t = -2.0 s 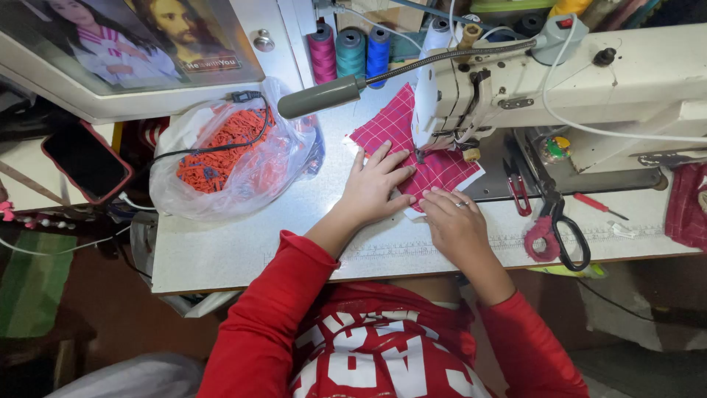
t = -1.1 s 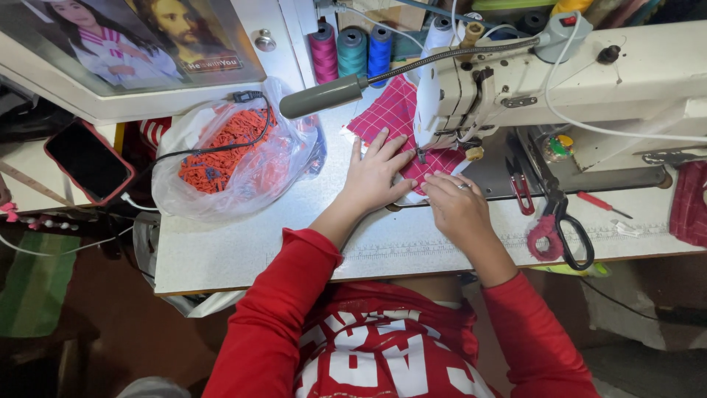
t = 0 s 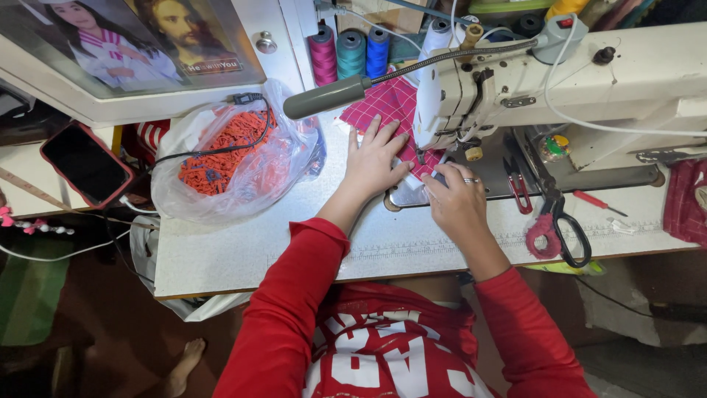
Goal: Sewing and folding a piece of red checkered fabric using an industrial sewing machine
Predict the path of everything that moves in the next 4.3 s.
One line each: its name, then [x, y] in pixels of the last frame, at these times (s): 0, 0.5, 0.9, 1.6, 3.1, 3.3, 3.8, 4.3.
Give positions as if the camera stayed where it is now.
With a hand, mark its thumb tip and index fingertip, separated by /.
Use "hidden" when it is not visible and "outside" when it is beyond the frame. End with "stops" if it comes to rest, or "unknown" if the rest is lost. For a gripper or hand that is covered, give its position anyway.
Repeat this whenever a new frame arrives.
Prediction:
red checkered fabric piece with white backing: [398, 119] [396, 115] [395, 114] [388, 115] [383, 200] [386, 203] [396, 212] [389, 209]
left hand: [411, 165]/[408, 137] [409, 156]/[405, 130] [408, 155]/[404, 126] [382, 148]/[379, 126] [406, 223]/[406, 216] [404, 192]/[408, 171] [414, 198]/[414, 175] [408, 199]/[413, 176]
right hand: [426, 186]/[424, 179] [430, 187]/[426, 173] [431, 187]/[429, 174] [431, 193]/[429, 190] [481, 213]/[502, 191] [528, 216]/[531, 191] [435, 208]/[428, 191] [423, 244]/[420, 224]

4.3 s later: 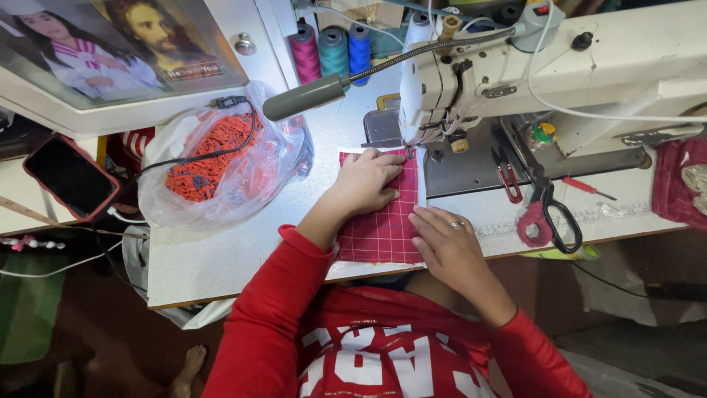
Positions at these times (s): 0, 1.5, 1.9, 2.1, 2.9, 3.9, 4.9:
right hand: [414, 239]/[410, 219] [405, 244]/[404, 222] [396, 252]/[398, 222] [398, 253]/[400, 220] [389, 264]/[397, 221] [393, 258]/[401, 220] [404, 242]/[412, 211]

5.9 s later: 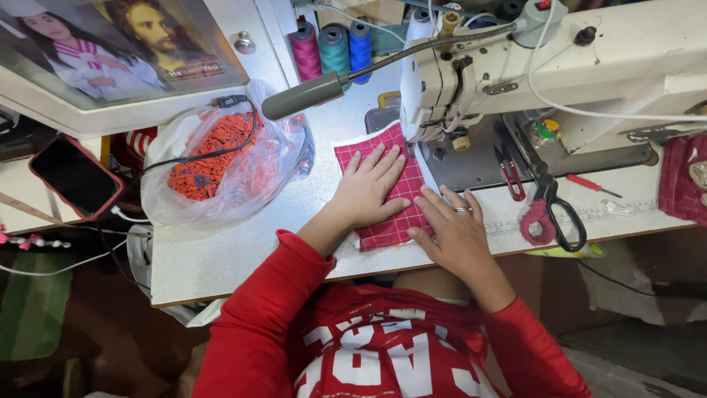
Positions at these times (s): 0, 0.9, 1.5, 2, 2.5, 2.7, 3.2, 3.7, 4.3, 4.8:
red checkered fabric piece with white backing: [387, 187] [390, 178] [391, 178] [394, 178] [395, 178] [395, 178] [395, 174] [395, 171] [392, 164] [389, 158]
left hand: [410, 202]/[403, 158] [409, 189]/[398, 149] [393, 225]/[396, 162] [397, 226]/[406, 172] [400, 235]/[408, 172] [402, 234]/[408, 169] [408, 229]/[408, 164] [408, 225]/[409, 162] [406, 218]/[408, 165] [406, 211]/[405, 160]
right hand: [410, 231]/[418, 200] [416, 215]/[423, 186] [530, 322]/[537, 278] [411, 238]/[410, 213] [417, 236]/[417, 213] [419, 235]/[419, 212] [421, 230]/[422, 207] [421, 225]/[422, 201] [420, 216]/[421, 194] [419, 209]/[420, 186]

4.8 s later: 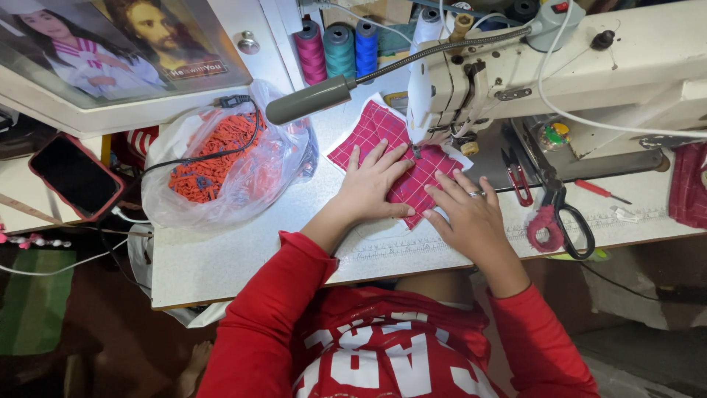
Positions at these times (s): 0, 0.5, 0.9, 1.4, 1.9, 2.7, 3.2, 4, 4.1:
red checkered fabric piece with white backing: [397, 161] [395, 152] [392, 141] [390, 135] [389, 132] [387, 130] [381, 134] [385, 189] [386, 191]
left hand: [414, 215]/[413, 163] [411, 204]/[410, 155] [403, 193]/[407, 143] [399, 187]/[410, 152] [396, 181]/[407, 161] [397, 175]/[405, 148] [381, 157]/[385, 143] [396, 201]/[398, 197] [396, 201]/[398, 199]
right hand: [426, 213]/[427, 190] [426, 206]/[427, 181] [419, 198]/[422, 173] [413, 199]/[419, 171] [416, 197]/[421, 171] [415, 199]/[421, 169] [423, 190]/[424, 168] [429, 179]/[441, 171] [429, 179]/[441, 172]

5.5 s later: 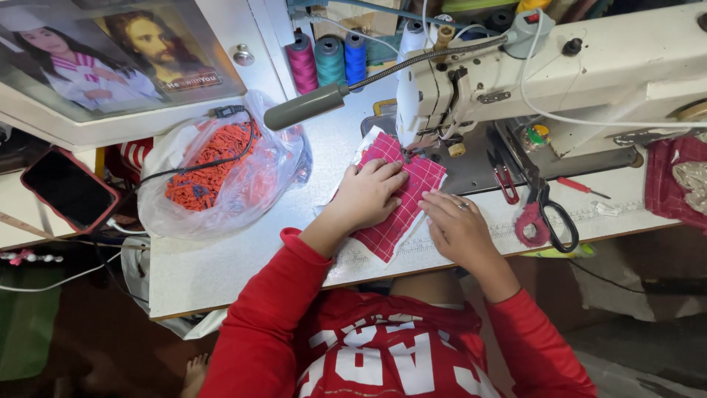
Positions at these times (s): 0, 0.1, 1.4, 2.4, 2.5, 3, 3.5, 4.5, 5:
red checkered fabric piece with white backing: [384, 193] [385, 194] [376, 171] [371, 166] [371, 164] [366, 155] [359, 151] [365, 158] [370, 163]
left hand: [397, 201]/[405, 175] [398, 201]/[405, 175] [391, 178]/[398, 155] [388, 183]/[401, 174] [387, 180]/[400, 172] [383, 171]/[397, 164] [383, 166]/[395, 156] [380, 178]/[385, 158] [385, 181]/[387, 159]
right hand: [431, 220]/[420, 207] [430, 220]/[420, 204] [425, 200]/[413, 178] [420, 197]/[413, 176] [420, 196]/[413, 174] [419, 194]/[413, 172] [418, 193]/[414, 173] [403, 207]/[398, 190] [409, 202]/[405, 192]

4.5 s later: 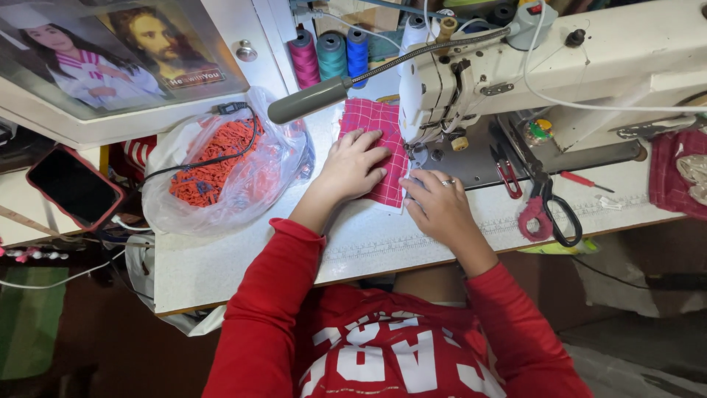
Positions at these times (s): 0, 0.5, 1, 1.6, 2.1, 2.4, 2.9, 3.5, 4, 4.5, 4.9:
red checkered fabric piece with white backing: [368, 153] [373, 157] [378, 172] [378, 181] [376, 180] [381, 182] [381, 182] [379, 180] [376, 173] [370, 155] [370, 151]
left hand: [384, 173]/[388, 152] [388, 176]/[390, 154] [406, 191]/[399, 161] [404, 197]/[407, 164] [402, 195]/[410, 166] [413, 198]/[408, 163] [400, 190]/[401, 163] [404, 199]/[407, 170] [400, 192]/[404, 163] [389, 174]/[396, 148] [380, 178]/[394, 171]
right hand: [407, 201]/[402, 184] [412, 196]/[408, 186] [422, 189]/[420, 187] [421, 194]/[422, 182] [416, 192]/[417, 175] [419, 188]/[420, 173] [427, 213]/[424, 195] [427, 210]/[423, 192] [424, 206]/[422, 188] [416, 189]/[416, 171] [418, 195]/[414, 185]

